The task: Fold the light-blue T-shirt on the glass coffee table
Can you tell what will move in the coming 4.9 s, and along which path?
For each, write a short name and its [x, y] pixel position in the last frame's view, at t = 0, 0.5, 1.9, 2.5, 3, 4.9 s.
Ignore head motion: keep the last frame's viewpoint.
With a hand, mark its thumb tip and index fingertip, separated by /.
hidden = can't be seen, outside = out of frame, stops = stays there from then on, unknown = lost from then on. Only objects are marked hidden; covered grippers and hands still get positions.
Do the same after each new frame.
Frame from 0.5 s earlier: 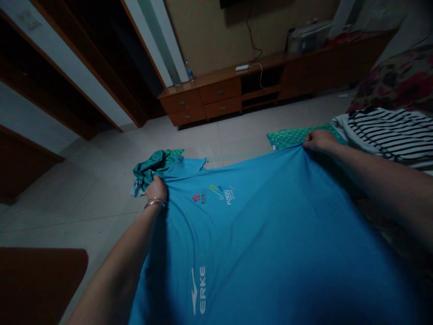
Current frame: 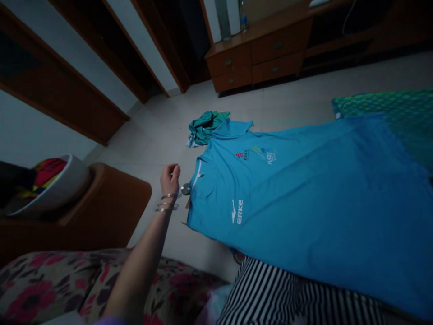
light-blue T-shirt: [304, 194] [311, 204] [302, 210] [305, 215] [281, 202] [291, 255]
left hand: [179, 168]/[179, 167] [193, 241]/[196, 233] [187, 194]/[186, 198] [173, 243]/[183, 239] [210, 288]/[213, 278] outside/[142, 303]

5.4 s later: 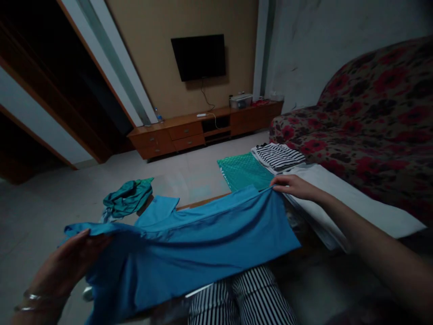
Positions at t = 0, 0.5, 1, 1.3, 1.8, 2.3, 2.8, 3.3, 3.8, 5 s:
light-blue T-shirt: [196, 246] [206, 228] [210, 231] [209, 231] [214, 230] [214, 232] [219, 232] [219, 233] [215, 231] outside
left hand: [94, 231]/[95, 234] [165, 192]/[164, 191] [181, 210]/[181, 208] [177, 212]/[180, 208] [172, 216]/[174, 211] [159, 226]/[157, 230] [168, 220]/[170, 219] [175, 211]/[175, 213] [166, 218]/[166, 216] outside
right hand: [274, 189]/[270, 190] [250, 185]/[250, 183] [251, 184]/[251, 183] [251, 182]/[249, 182] [253, 182]/[254, 182] [259, 194]/[259, 192] [260, 195]/[259, 194] [262, 193]/[262, 192] [266, 188]/[266, 186] outside

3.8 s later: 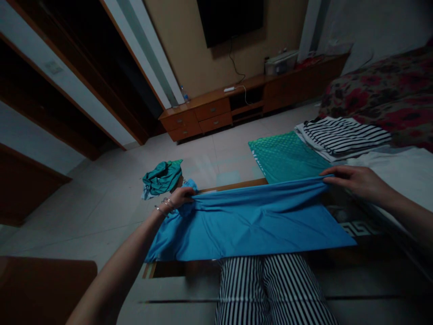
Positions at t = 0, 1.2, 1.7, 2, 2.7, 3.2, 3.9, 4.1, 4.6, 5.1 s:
light-blue T-shirt: [247, 223] hidden [255, 324] [246, 261] [243, 220] [250, 225] [246, 230] [250, 238] [249, 248] [237, 233]
left hand: [194, 201]/[194, 198] outside [163, 262]/[165, 251] [186, 221]/[187, 215] [196, 190]/[195, 187] [224, 224]/[221, 208] [212, 264]/[211, 242] [206, 278]/[207, 259] [165, 311]/[161, 296] [167, 309]/[170, 299]

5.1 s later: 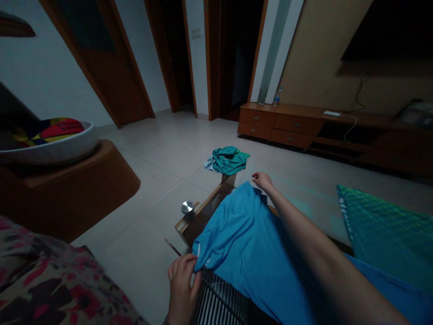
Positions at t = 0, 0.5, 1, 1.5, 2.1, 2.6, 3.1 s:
light-blue T-shirt: [298, 271] [291, 281] [289, 287] [290, 284] stops
left hand: [198, 272]/[202, 266] [198, 274]/[200, 270] [184, 241]/[186, 238] [205, 239]/[203, 234] [205, 228]/[204, 219] [199, 223]/[200, 227] [199, 230]/[200, 228]
right hand: [252, 180]/[249, 178] [223, 215]/[219, 213] [223, 212]/[221, 209] [227, 211]/[223, 210] [226, 211]/[223, 208] [227, 204]/[224, 203] [223, 207]/[218, 203]

